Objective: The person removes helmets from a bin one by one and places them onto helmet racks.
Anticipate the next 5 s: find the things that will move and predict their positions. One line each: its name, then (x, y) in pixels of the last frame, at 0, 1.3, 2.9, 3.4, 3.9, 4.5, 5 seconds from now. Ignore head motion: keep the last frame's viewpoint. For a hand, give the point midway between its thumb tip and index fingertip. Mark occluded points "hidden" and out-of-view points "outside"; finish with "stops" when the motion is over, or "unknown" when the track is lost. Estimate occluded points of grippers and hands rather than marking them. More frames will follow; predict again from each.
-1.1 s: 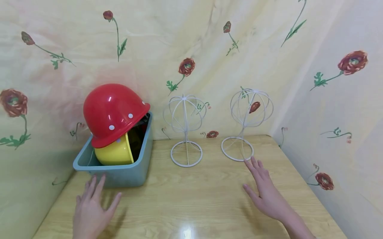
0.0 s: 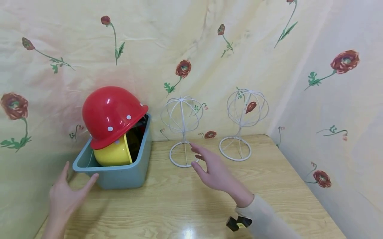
red hard hat: (113, 115) (113, 115) (113, 114) hidden hidden (117, 100) (121, 89)
left hand: (86, 167) (99, 156) (99, 157) (99, 157) (100, 157) (100, 157) (99, 160)
right hand: (197, 153) (128, 149) (109, 145) unknown

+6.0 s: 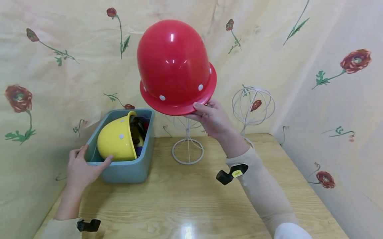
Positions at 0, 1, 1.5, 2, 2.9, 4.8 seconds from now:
red hard hat: (176, 68) (210, 66) (225, 64) (236, 65) (258, 67) (264, 79)
right hand: (195, 99) (229, 96) (242, 95) (252, 94) (272, 96) (281, 104)

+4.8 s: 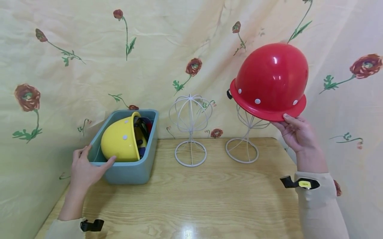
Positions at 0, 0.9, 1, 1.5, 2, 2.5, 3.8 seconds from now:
red hard hat: (271, 82) (268, 87) (268, 87) (266, 90) (265, 92) (263, 94) (260, 100)
right hand: (288, 108) (286, 112) (286, 112) (285, 113) (284, 115) (283, 117) (278, 122)

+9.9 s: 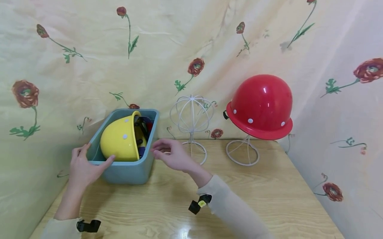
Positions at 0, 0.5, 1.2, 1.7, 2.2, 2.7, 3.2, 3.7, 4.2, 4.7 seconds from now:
yellow hard hat: (121, 139) (121, 139) (120, 138) (122, 137) (120, 138) (121, 137) (119, 121) (125, 104) (136, 88) (159, 74)
right hand: (158, 151) (144, 149) (139, 148) (142, 136) (138, 145) (140, 142) (143, 129) (152, 121) (163, 113) (179, 103)

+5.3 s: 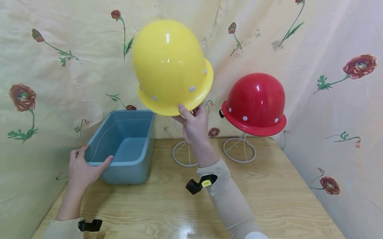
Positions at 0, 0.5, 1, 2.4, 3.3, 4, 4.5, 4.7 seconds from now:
yellow hard hat: (172, 68) (183, 66) (187, 73) (190, 84) (190, 91) (189, 94) (188, 96) (188, 97)
right hand: (188, 99) (197, 98) (201, 101) (205, 109) (204, 113) (203, 116) stops

